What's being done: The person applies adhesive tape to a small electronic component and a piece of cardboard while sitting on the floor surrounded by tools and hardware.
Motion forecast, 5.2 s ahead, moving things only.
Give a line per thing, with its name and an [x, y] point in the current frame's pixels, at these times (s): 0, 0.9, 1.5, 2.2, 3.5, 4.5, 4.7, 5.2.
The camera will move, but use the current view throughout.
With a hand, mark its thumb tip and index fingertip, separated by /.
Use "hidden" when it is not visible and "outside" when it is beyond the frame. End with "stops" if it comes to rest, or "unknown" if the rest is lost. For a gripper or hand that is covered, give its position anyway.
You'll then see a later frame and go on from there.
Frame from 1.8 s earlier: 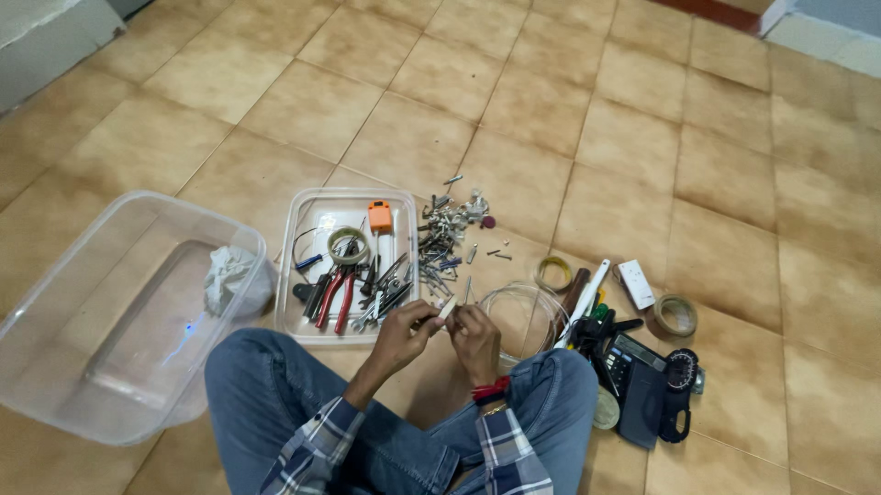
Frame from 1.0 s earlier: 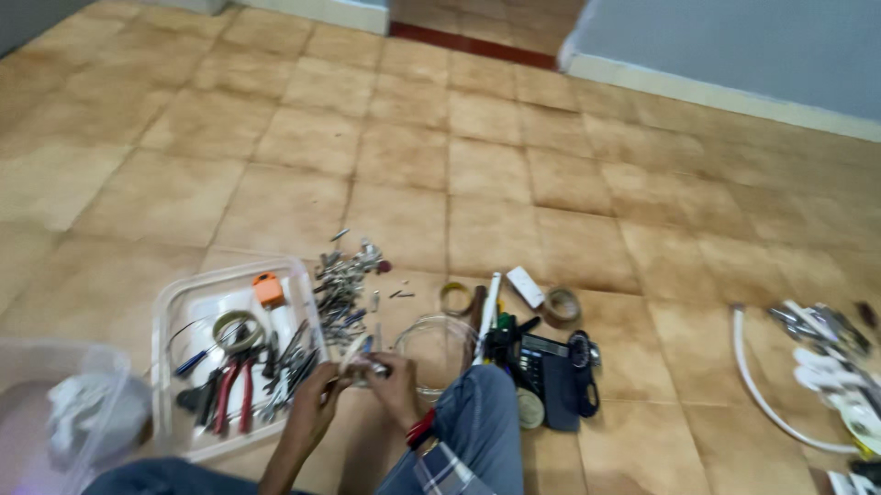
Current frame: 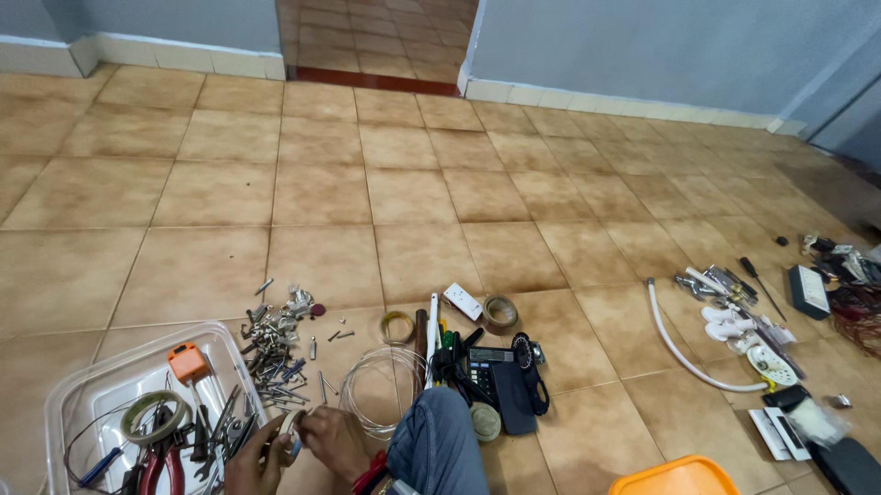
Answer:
narrow cream tape roll: [290, 430] [298, 414] [273, 441] [144, 425] [133, 418] stops
clear tape roll with yellow core: [398, 327] [398, 327] [398, 327] [398, 327] [366, 328] [284, 420] [280, 418] [290, 422]
small white cloth: hidden hidden [264, 450] [300, 421] [403, 362] [291, 414] [276, 425] [307, 403]
left hand: [284, 436]/[281, 416] [286, 425]/[293, 422] [261, 441]/[270, 444] [162, 428]/[165, 427] [362, 330]/[365, 326] [255, 447]/[256, 433] [251, 448]/[252, 434] [262, 452]/[263, 437]
right hand: [304, 431]/[304, 426] [302, 420]/[304, 414] [287, 432]/[284, 424] [296, 414]/[296, 405] [395, 362]/[401, 351] [288, 416]/[281, 399] [275, 434]/[265, 420] [297, 406]/[295, 391]

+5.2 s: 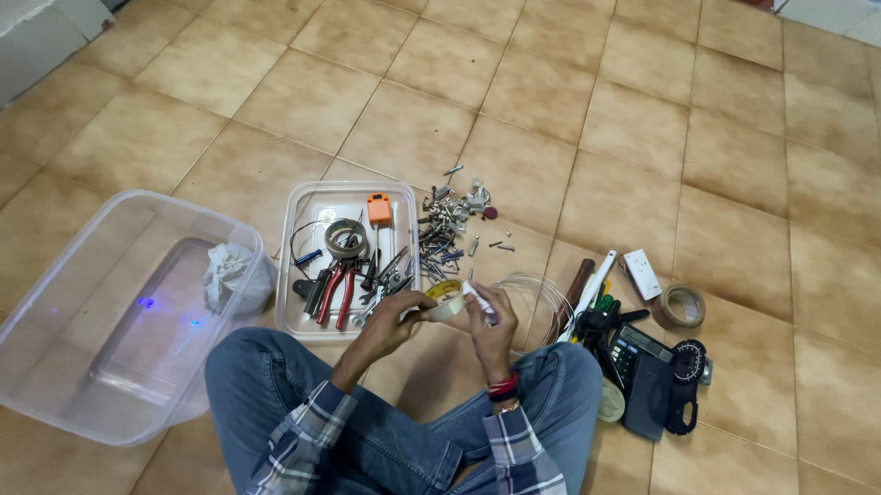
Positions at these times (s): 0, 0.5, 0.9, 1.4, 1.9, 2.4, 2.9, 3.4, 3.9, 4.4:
clear tape roll with yellow core: [443, 300] [432, 303] [435, 300] [442, 301] [425, 306] [432, 301] [450, 306] [429, 307] [437, 299] [442, 302]
small white cloth: [478, 298] [456, 304] [460, 302] [479, 300] [449, 306] [462, 302] [478, 296] [450, 304] [466, 303] [474, 298]
right hand: [469, 296]/[473, 282] [449, 303]/[450, 291] [458, 301]/[457, 289] [471, 296]/[468, 284] [446, 305]/[447, 292] [460, 300]/[460, 288] [477, 294]/[473, 287] [447, 303]/[449, 290] [462, 300]/[462, 290] [469, 293]/[468, 285]

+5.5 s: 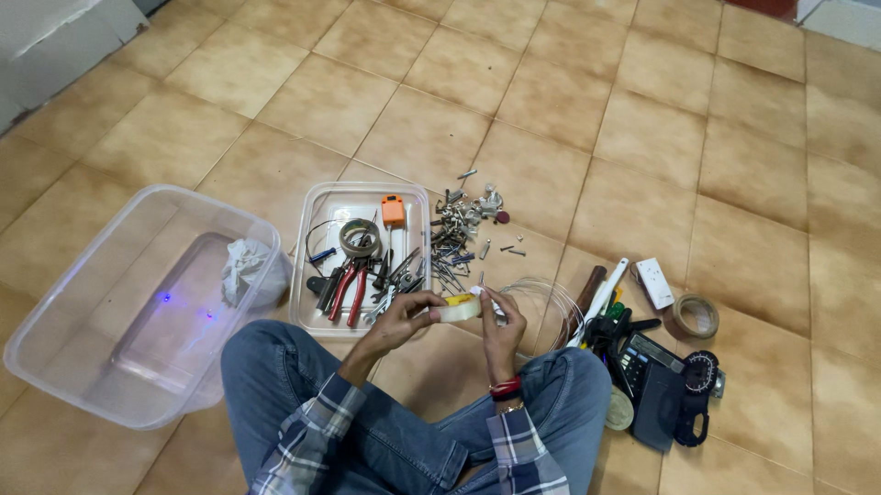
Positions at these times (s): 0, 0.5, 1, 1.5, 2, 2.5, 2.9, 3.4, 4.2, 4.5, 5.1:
clear tape roll with yellow core: [458, 307] [450, 305] [454, 308] [464, 297] [461, 297] [434, 268] [359, 237] [372, 239] stops
small white cloth: [487, 300] [482, 304] [488, 304] [485, 311] [474, 306] [464, 308] [472, 316] [488, 308] [659, 400] [665, 457] [663, 432]
left hand: [441, 315]/[447, 309] [436, 309]/[446, 300] [437, 302]/[441, 305] [439, 298]/[445, 297] [438, 302]/[444, 302] [419, 284]/[426, 277] [374, 260]/[373, 243] [452, 308]/[464, 289] [510, 369]/[519, 349] [513, 373]/[520, 368] [511, 371]/[519, 364]
right hand: [483, 294]/[483, 286] [475, 298]/[477, 289] [480, 296]/[479, 288] [480, 302]/[477, 293] [466, 311]/[467, 298] [462, 305]/[459, 301] [474, 307]/[468, 301] [482, 301]/[483, 295] [652, 375]/[649, 377] [658, 430]/[681, 448] [645, 418]/[667, 437]

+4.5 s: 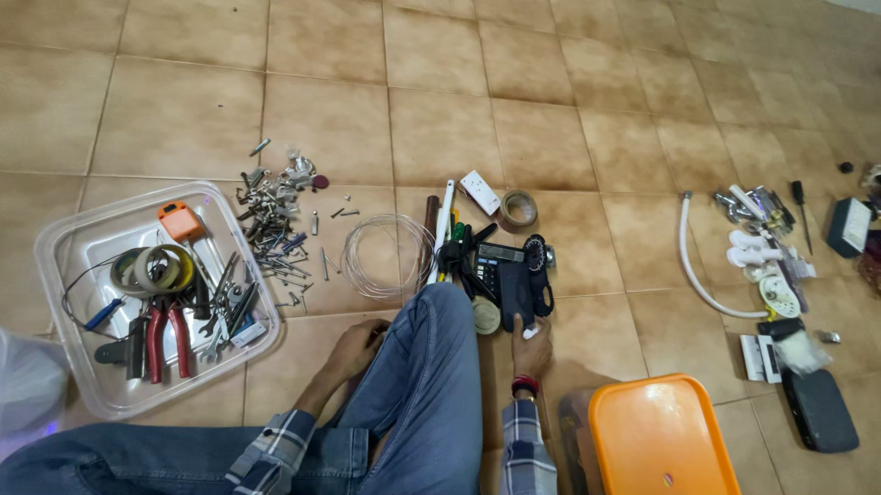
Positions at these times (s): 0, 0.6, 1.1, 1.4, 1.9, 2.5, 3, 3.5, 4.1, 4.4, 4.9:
small white cloth: [530, 331] [522, 313] [528, 320] [532, 258] hidden hidden [333, 323] [279, 277] [263, 277] [263, 275] [281, 269]
narrow tan tape roll: [519, 208] [519, 208] [519, 208] [519, 208] [519, 203] [322, 301] [294, 314] [269, 291] [255, 294] [262, 293] [271, 286]
wide brown tape roll: [518, 214] [518, 214] [518, 214] [518, 214] [519, 211] [324, 310] [316, 338] stops
dark blue calculator cover: [515, 294] [513, 288] [517, 291] [496, 304] stops
left hand: [384, 335]/[389, 326] [380, 335]/[386, 324] [383, 334]/[388, 325] [380, 331]/[386, 327] [332, 333]/[333, 326] [268, 324]/[269, 315] [291, 340]/[292, 324] [252, 304]/[251, 298] [249, 301]/[249, 297] [252, 306]/[251, 300] [258, 308]/[257, 302]
right hand: [517, 315]/[538, 318] [506, 310]/[527, 315] [506, 314]/[522, 317] [515, 249]/[528, 249] [503, 210]/[519, 197] [335, 323]/[337, 323] [313, 339]/[314, 322] [293, 263]/[289, 255] [277, 284]/[270, 266] [278, 283]/[268, 268] [292, 273]/[285, 259]

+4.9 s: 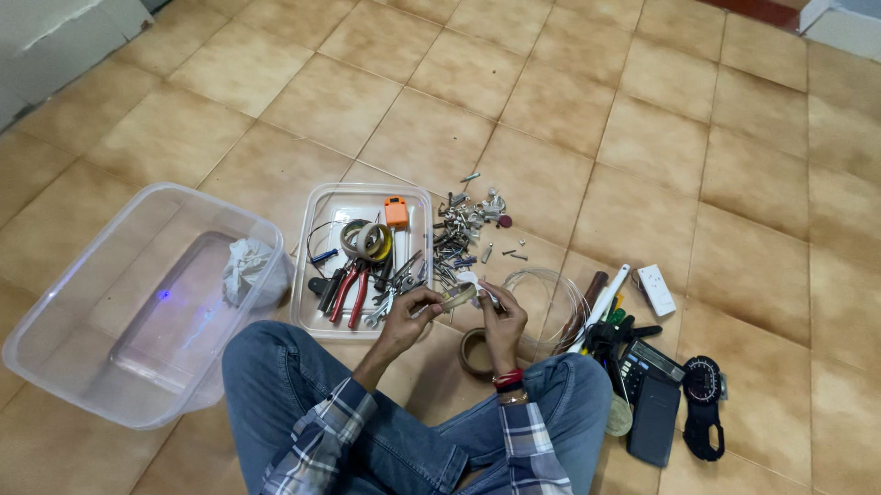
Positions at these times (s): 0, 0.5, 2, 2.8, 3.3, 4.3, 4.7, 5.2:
small white cloth: [475, 286] [484, 298] [487, 294] [485, 293] [482, 295] [484, 290] [488, 296] [491, 297]
left hand: [441, 308]/[443, 303] [441, 304]/[443, 301] [446, 316]/[455, 312] [447, 304]/[454, 305] [449, 306]/[457, 305] [453, 310]/[459, 308] [453, 321]/[459, 319] [459, 322]/[465, 321]

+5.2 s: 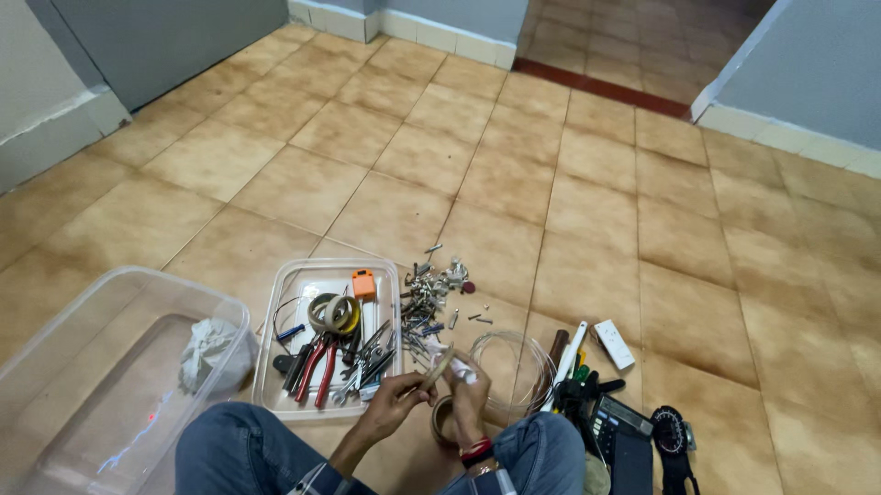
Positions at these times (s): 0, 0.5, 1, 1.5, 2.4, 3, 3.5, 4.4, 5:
small white cloth: [457, 367] [459, 368] [448, 372] [442, 376] [420, 357] stops
narrow tan tape roll: [438, 367] [432, 365] [428, 363] [426, 356] [420, 360] [427, 359] stops
left hand: [428, 395]/[433, 393] [427, 390]/[432, 383] [417, 381]/[424, 382] [418, 376]/[424, 374] [402, 369]/[406, 351] [407, 372]/[412, 353] [403, 373]/[406, 355] [408, 381]/[416, 354] [412, 382]/[420, 356]
right hand: [447, 365]/[446, 352] [447, 362]/[454, 349] [432, 369]/[439, 359] [424, 372]/[424, 371] [422, 382]/[415, 365] [435, 378]/[426, 365] [424, 378]/[422, 368] [432, 371]/[428, 360] [437, 375]/[432, 361]

